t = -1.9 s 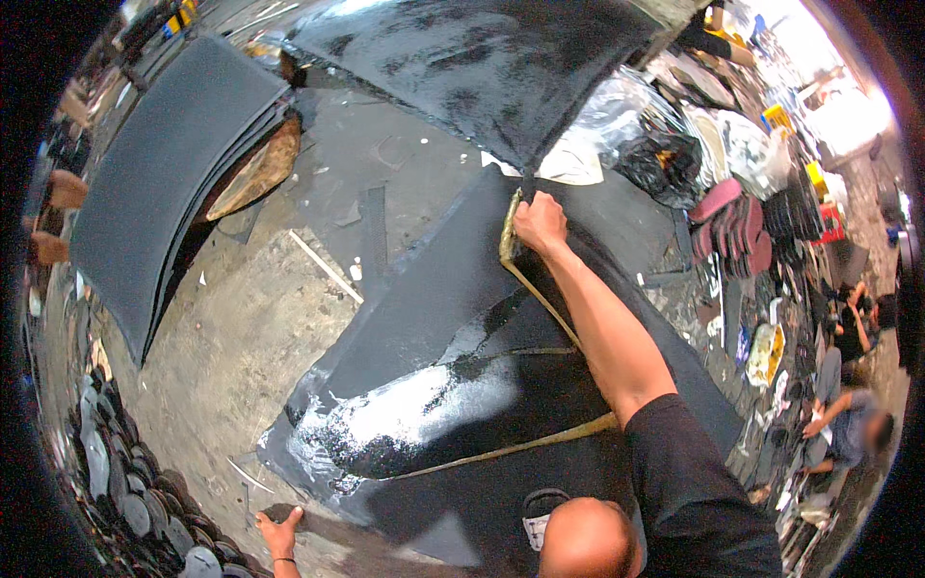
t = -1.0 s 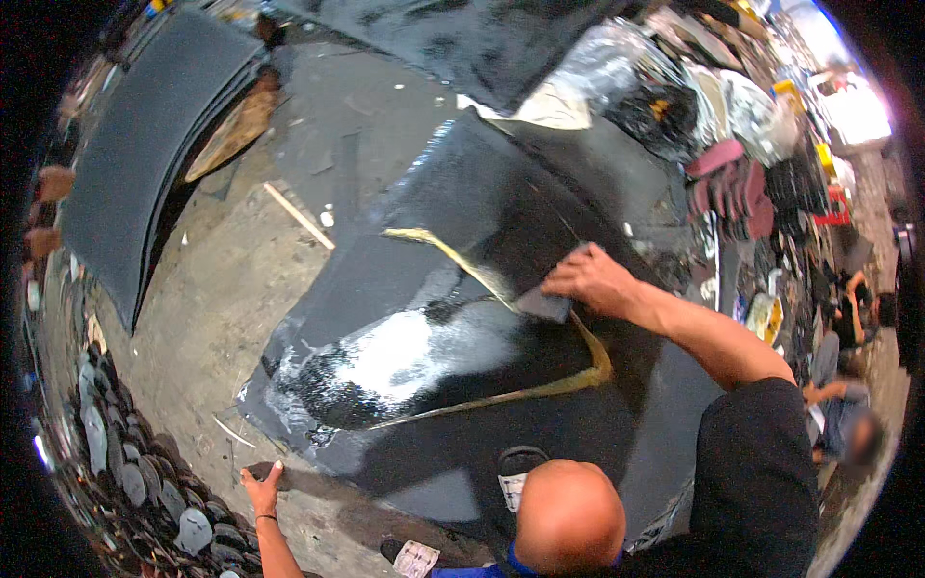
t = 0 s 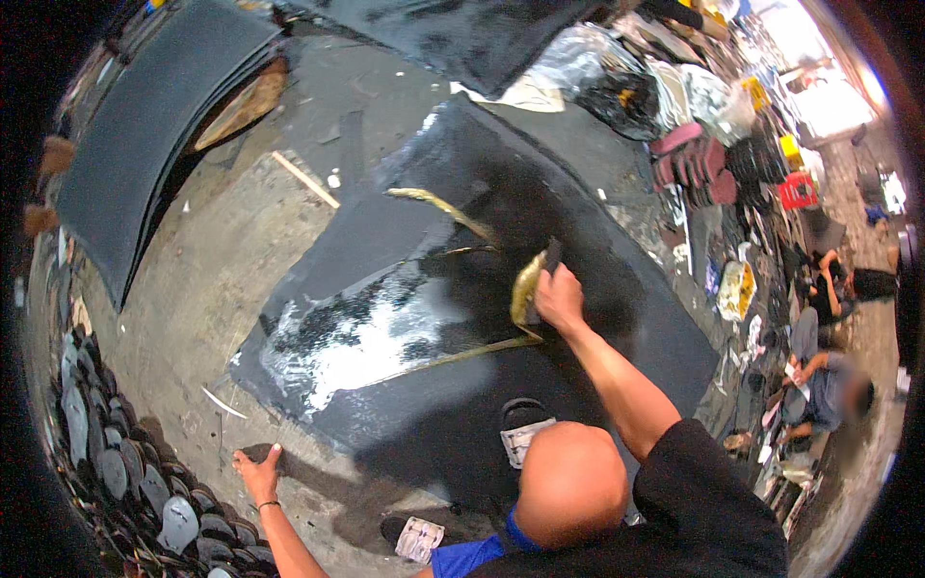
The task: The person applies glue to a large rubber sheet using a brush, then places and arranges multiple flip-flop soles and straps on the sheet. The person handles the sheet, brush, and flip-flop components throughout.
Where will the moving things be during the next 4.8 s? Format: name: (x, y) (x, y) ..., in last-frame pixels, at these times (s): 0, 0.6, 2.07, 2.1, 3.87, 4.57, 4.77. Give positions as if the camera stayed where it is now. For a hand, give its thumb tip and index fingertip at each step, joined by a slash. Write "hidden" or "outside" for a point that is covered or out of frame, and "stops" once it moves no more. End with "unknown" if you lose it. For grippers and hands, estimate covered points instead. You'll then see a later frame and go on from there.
flat dark glue scraper: (543, 275) (387, 190) (521, 245) (524, 216) (614, 328) (369, 442) (454, 495)
left hand: (280, 449)/(235, 450) (290, 449)/(242, 454) (433, 464)/(396, 475) (434, 465)/(397, 476) (434, 472)/(425, 475) (482, 480)/(471, 480) (501, 492)/(489, 493)
right hand: (543, 272)/(551, 273) (393, 194)/(390, 178) (538, 253)/(524, 240) (533, 237)/(526, 222) (629, 347)/(627, 339) (402, 440)/(389, 438) (441, 483)/(431, 490)

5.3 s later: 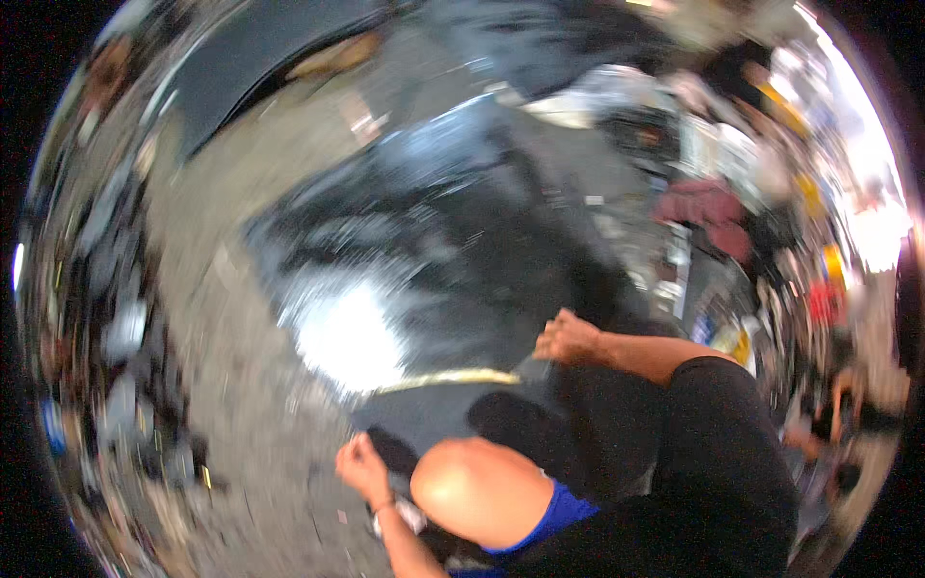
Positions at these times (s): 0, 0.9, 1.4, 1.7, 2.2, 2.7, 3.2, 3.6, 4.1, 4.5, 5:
flat dark glue scraper: (535, 364) (390, 359) (647, 420) (673, 428) (679, 434) (643, 370) (597, 244) (569, 303) (650, 420) (593, 304) (638, 419)
left hand: (363, 439)/(360, 439) (308, 429)/(313, 421) (457, 401)/(451, 402) (478, 449)/(472, 446) (444, 474)/(446, 463) (454, 498)/(457, 483) (459, 504)/(463, 485) (456, 505)/(458, 487) (452, 501)/(454, 482) (460, 494)/(458, 476) (431, 497)/(429, 476)
right hand: (553, 351)/(537, 353) (389, 386)/(384, 384) (646, 431)/(636, 428) (685, 442)/(688, 428) (679, 441)/(684, 438) (646, 372)/(650, 375) (591, 250)/(595, 251) (593, 298)/(576, 294) (654, 444)/(654, 425) (614, 332)/(610, 316) (654, 423)/(641, 411)

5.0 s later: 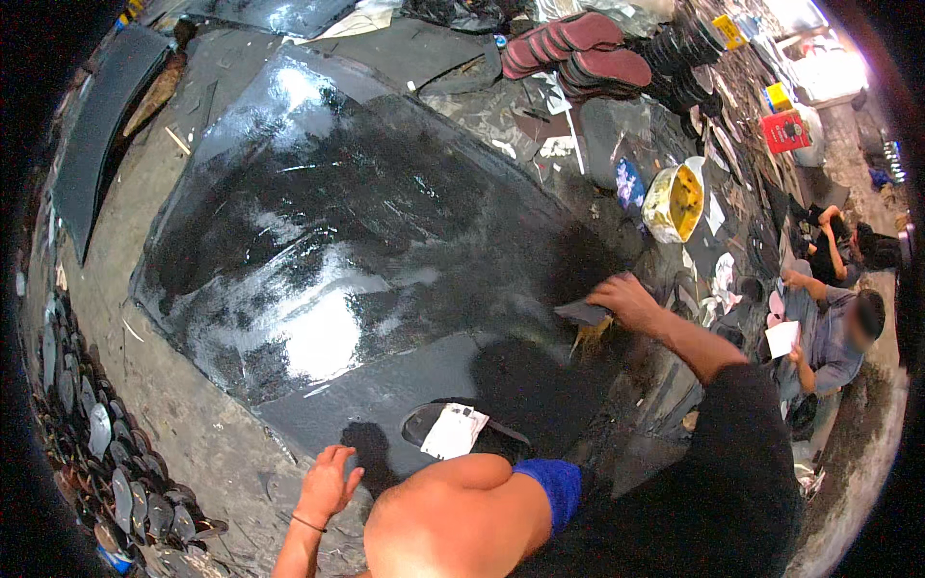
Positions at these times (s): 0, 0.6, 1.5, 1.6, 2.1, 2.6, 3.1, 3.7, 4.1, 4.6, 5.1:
flat dark glue scraper: (582, 311) (322, 337) (425, 342) (490, 327) (715, 318) (508, 290) (261, 383) (388, 378) (575, 336) (610, 278) (402, 371)
left hand: (359, 473)/(351, 450) (379, 486)/(350, 469) (401, 478)/(385, 473) (397, 477)/(391, 478) (372, 467)/(370, 485) (361, 453)/(361, 454) (388, 463)/(377, 449) (405, 486)/(404, 498) (390, 490)/(386, 506) (468, 451)/(459, 420) (470, 523)/(469, 515)
right hand: (605, 310)/(583, 301) (342, 353)/(343, 338) (444, 326)/(417, 337) (510, 310)/(481, 312) (706, 349)/(719, 312) (501, 307)/(512, 291) (284, 385)/(275, 379) (396, 368)/(383, 383) (594, 320)/(568, 322) (612, 298)/(617, 276) (418, 396)/(410, 371)

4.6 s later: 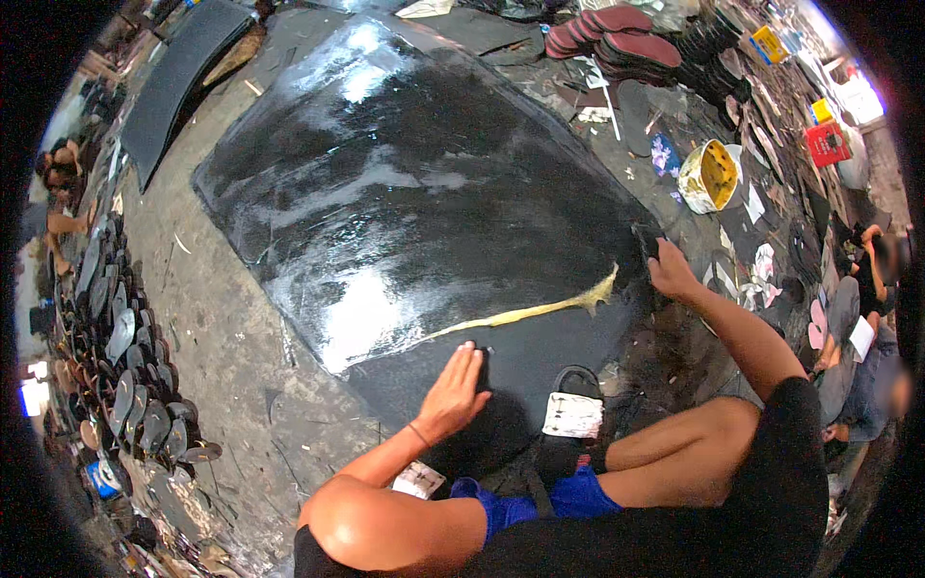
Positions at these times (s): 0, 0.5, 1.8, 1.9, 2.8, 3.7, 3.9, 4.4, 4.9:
flat dark glue scraper: (646, 243) (432, 303) (291, 250) (272, 252) (410, 402) (623, 280) (610, 281) (424, 412) (475, 348)
left hand: (486, 399)/(481, 359) (472, 481)/(473, 472) (460, 482)/(449, 467) (460, 482)/(449, 468) (460, 483)/(447, 470) (279, 414)/(272, 403) (210, 339)/(209, 317) (282, 336)/(270, 310) (229, 387)/(210, 363)
right hand: (648, 262)/(653, 242) (444, 330)/(440, 304) (305, 246)/(297, 236) (295, 247)/(287, 247) (407, 384)/(402, 381) (642, 286)/(633, 269) (619, 301)/(617, 279) (447, 433)/(433, 404) (464, 352)/(466, 338)

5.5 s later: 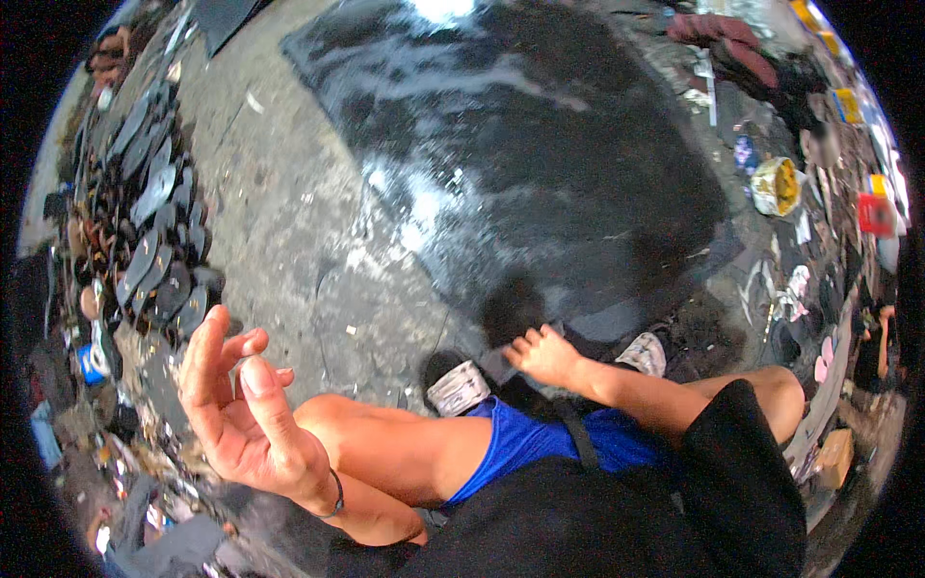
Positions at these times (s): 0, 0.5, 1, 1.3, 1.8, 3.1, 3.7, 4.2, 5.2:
large black rubber sheet: (513, 152) (513, 152) (513, 152) (513, 152) (513, 152) (540, 97) outside hidden hidden
flat dark glue scraper: (504, 361) (785, 180) (774, 216) (826, 196) (784, 225) hidden hidden hidden hidden
left hand: (247, 358)/(209, 318) (410, 222)/(398, 189) (477, 245)/(472, 225) (528, 261)/(522, 242) (543, 310)/(543, 290) (416, 417)/(436, 405) unknown
right hand: (523, 359)/(515, 348) (796, 178)/(792, 173) (777, 238)/(778, 223) (824, 203)/(824, 210) (776, 220)/(769, 231) unknown

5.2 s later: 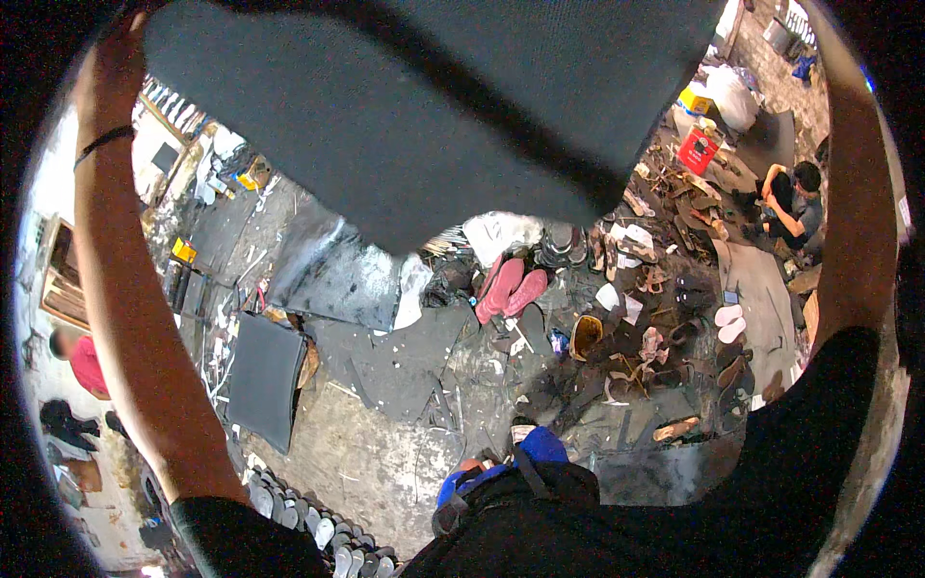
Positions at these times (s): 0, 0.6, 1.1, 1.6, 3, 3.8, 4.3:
large black rubber sheet: (419, 101) (491, 232) (493, 279) (494, 305) (539, 295) hidden hidden
flat dark glue scraper: hidden hidden hidden hidden (625, 375) outside (352, 519)
yellow plastic glue container: (585, 338) (585, 338) (585, 338) (585, 338) (603, 341) (618, 443) (608, 538)
right hand: (724, 7)/(721, 2) (644, 251)/(647, 251) (553, 383)/(554, 388) (521, 426)/(525, 429) (627, 393)/(631, 384) (456, 573)/(461, 574) (347, 522)/(343, 516)

